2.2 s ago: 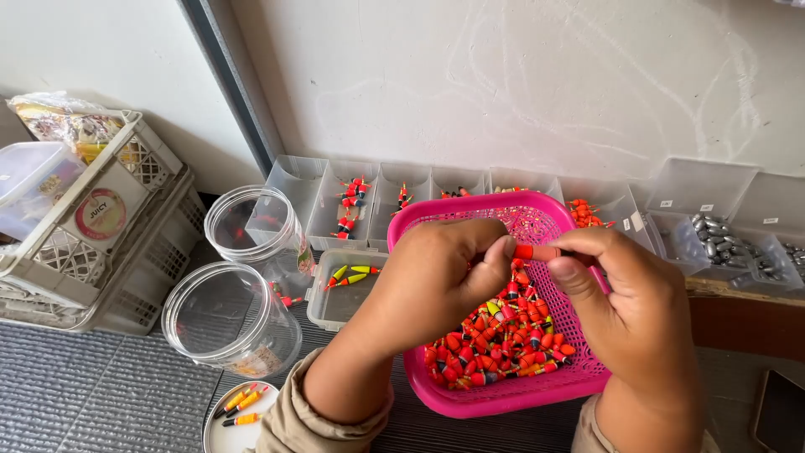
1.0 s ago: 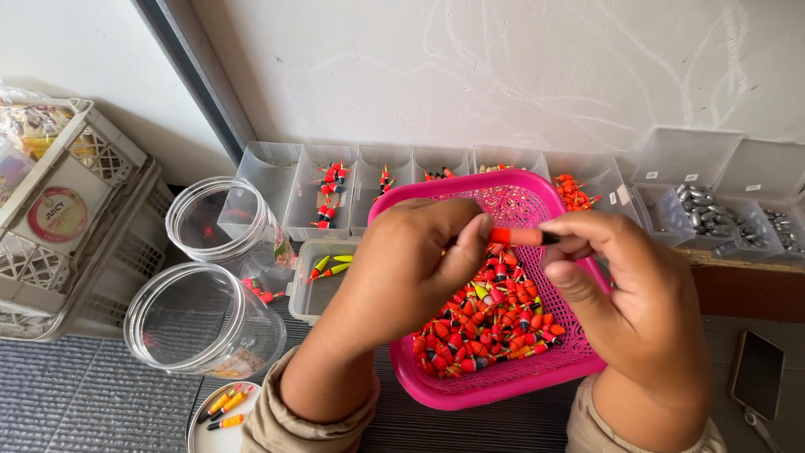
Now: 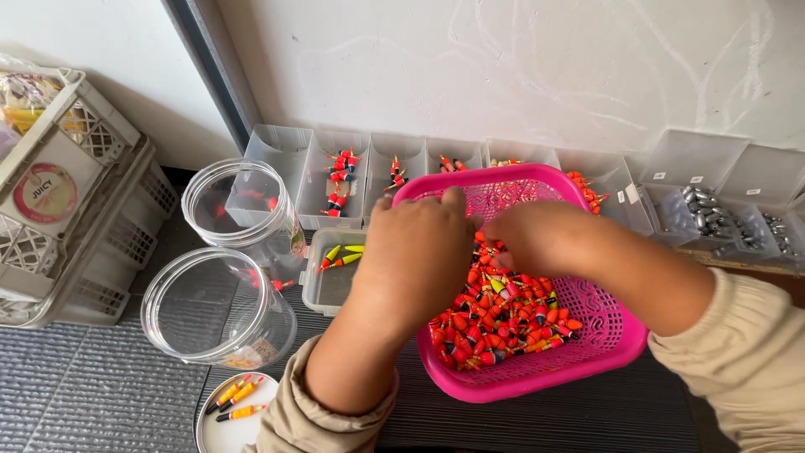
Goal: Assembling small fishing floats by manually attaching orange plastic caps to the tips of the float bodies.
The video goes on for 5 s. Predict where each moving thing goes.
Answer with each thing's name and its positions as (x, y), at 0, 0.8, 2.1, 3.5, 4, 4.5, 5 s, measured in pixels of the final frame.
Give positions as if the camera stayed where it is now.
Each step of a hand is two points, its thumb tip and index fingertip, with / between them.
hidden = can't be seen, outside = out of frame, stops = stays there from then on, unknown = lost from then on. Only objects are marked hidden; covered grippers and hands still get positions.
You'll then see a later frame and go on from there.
slim orange and pink float with black tip: hidden (559, 250) (565, 225) (566, 218) stops
left hand: (472, 221)/(451, 217) (531, 279)/(499, 252) (560, 232)/(566, 225) (563, 213)/(554, 229) (552, 222)/(554, 211) (562, 220)/(546, 216) (573, 229)/(554, 207)
right hand: (502, 260)/(507, 256) (547, 265)/(535, 244) (598, 234)/(579, 248) (595, 226)/(572, 241) (605, 215)/(575, 241) (605, 215)/(585, 245) (604, 219)/(589, 258)

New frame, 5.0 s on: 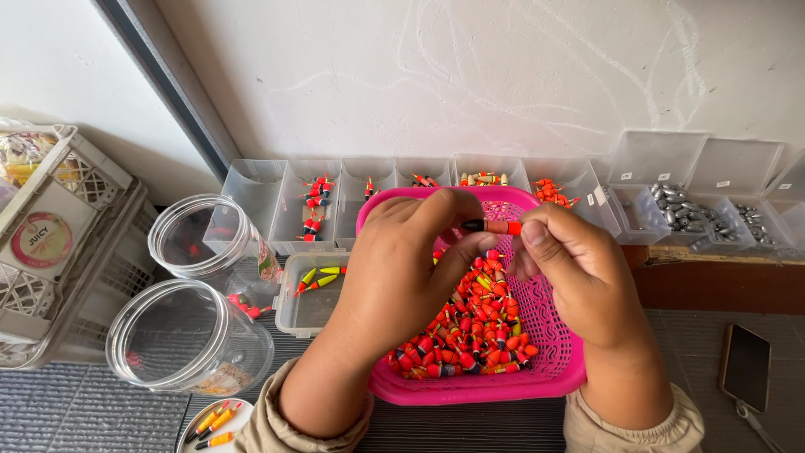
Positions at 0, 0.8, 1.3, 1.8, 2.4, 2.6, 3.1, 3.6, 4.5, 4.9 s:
slim orange and pink float with black tip: (496, 226) (493, 228) (492, 228) (493, 225) (487, 229) (451, 214) hidden hidden hidden hidden
cream float with yellow band and orange cap: hidden hidden hidden hidden hidden hidden hidden (478, 324) (493, 245) (501, 240)
left hand: (490, 237)/(473, 218) (476, 220)/(458, 246) (471, 215)/(454, 238) (476, 220)/(457, 241) (482, 228)/(473, 232) (449, 218)/(446, 217) (411, 195)/(412, 162) (415, 203)/(412, 190) (472, 251)/(478, 245) (490, 241)/(475, 245)
right hand: (530, 225)/(525, 263) (523, 227)/(516, 256) (521, 228)/(515, 256) (520, 226)/(512, 248) (510, 231)/(513, 261) (496, 254)/(492, 235) (479, 337)/(472, 298) (477, 334)/(463, 323) (521, 250)/(518, 248) (526, 245)/(520, 252)

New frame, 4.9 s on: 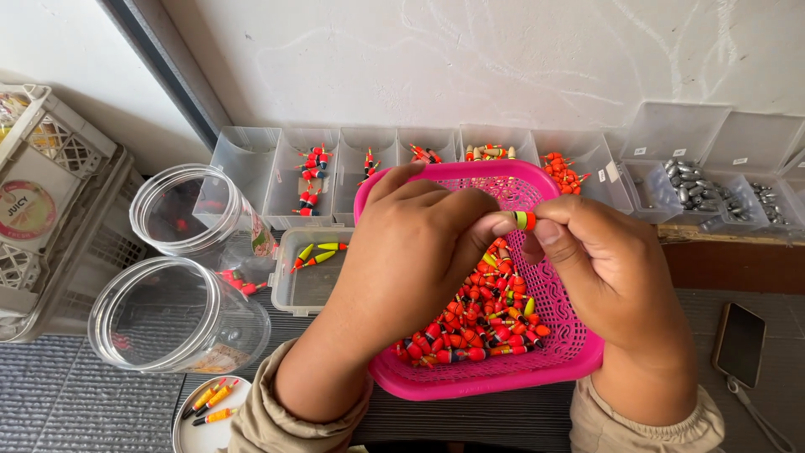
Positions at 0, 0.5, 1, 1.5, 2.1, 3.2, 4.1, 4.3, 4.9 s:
cream float with yellow band and orange cap: (517, 220) (522, 220) (522, 218) (520, 217) (520, 219) (642, 143) hidden hidden hidden
left hand: (508, 221)/(489, 225) (508, 220)/(485, 230) (513, 224)/(491, 221) (513, 222)/(495, 208) (525, 233)/(500, 209) (509, 214)/(499, 171) (504, 229)/(492, 191) (502, 231)/(490, 194) (495, 258)/(477, 233)
right hand: (543, 225)/(535, 233) (549, 222)/(537, 230) (547, 219)/(537, 229) (545, 222)/(537, 229) (548, 219)/(536, 239) (675, 163)/(654, 167) (476, 283)/(492, 287) (471, 279)/(492, 287) (514, 270)/(509, 223)

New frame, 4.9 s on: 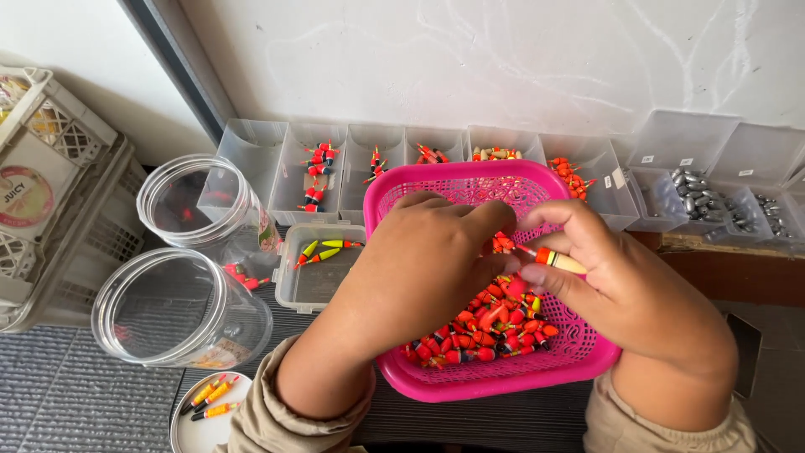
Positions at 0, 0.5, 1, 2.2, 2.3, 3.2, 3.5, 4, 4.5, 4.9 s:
cream float with striped band and orange cap: (556, 259) (554, 235) (549, 221) (550, 226) (548, 223) (543, 214) (543, 208) (543, 219) (568, 210) hidden
left hand: (510, 261)/(492, 236) (523, 232)/(515, 227) (511, 215)/(505, 224) (515, 226)/(507, 228) (514, 218)/(506, 221) (512, 212)/(499, 218) (509, 210)/(486, 223) (515, 216)/(499, 222) (527, 214)/(513, 212) (502, 209)/(489, 202)
right hand: (528, 274)/(523, 226) (549, 247)/(558, 230) (544, 239)/(550, 202) (569, 220)/(559, 262) (567, 218)/(547, 250) (565, 207)/(557, 229) (558, 221)/(556, 197) (554, 213)/(550, 231) (579, 208)/(568, 221) (589, 151)/(571, 158)

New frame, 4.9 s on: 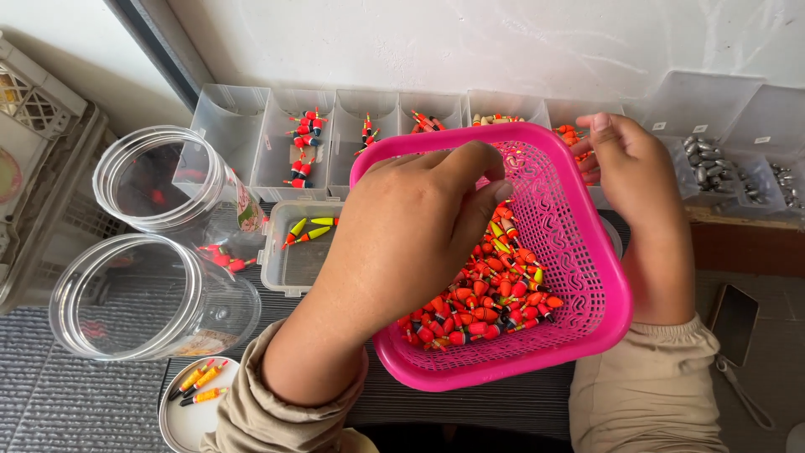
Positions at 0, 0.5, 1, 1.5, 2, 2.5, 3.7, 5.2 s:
pink plastic mesh basket: (489, 255) (476, 251) (464, 251) (454, 252) (464, 262) (477, 263) (482, 259) (511, 250)
orange oval float: hidden hidden hidden hidden (496, 216) (562, 217) (559, 197) (551, 221)
left hand: (501, 185)/(486, 177) (472, 173)/(453, 173) (473, 180)/(443, 182) (472, 181)/(436, 181) (473, 193)/(444, 193) (513, 224)/(514, 211) (520, 199)/(507, 209) (526, 218)/(517, 225)
right hand: (598, 117)/(577, 125) (459, 266)/(476, 271) (452, 246)/(471, 255) (444, 237)/(469, 254) (504, 228)/(484, 225) (570, 218)/(545, 203) (552, 211)/(565, 177) (561, 237)/(563, 212)

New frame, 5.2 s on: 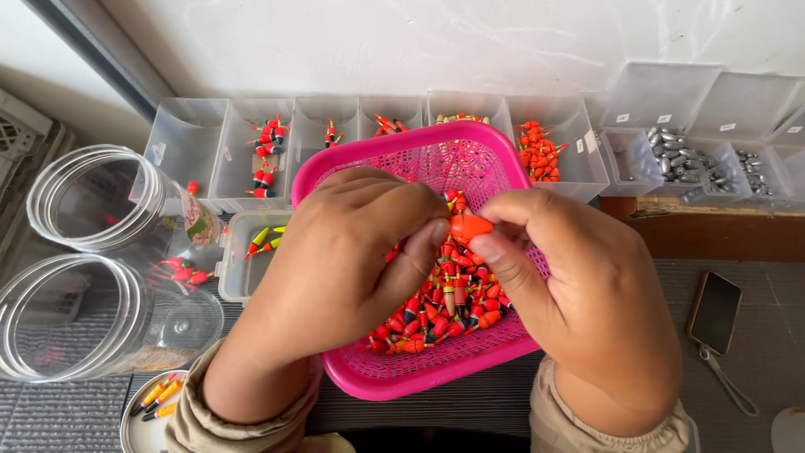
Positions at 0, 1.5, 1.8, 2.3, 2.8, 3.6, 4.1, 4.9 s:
pink plastic mesh basket: (429, 259) (415, 259) (394, 253) (391, 262) (408, 268) stops
orange oval float: hidden hidden hidden hidden (453, 243) (455, 226) (466, 230) (459, 215)
left hand: (440, 226)/(437, 233) (404, 209)/(395, 176) (390, 207)/(381, 173) (394, 220)/(385, 190) (416, 247)/(408, 238) (417, 222)/(401, 242) (433, 229)/(413, 244) (420, 212)/(412, 223)
right hand: (482, 243)/(488, 217) (478, 205)/(463, 181) (426, 221)/(434, 233) (431, 246)/(432, 237) (456, 248)/(468, 229) (465, 225)/(485, 241) (466, 231)/(475, 246) (478, 218)/(492, 249)

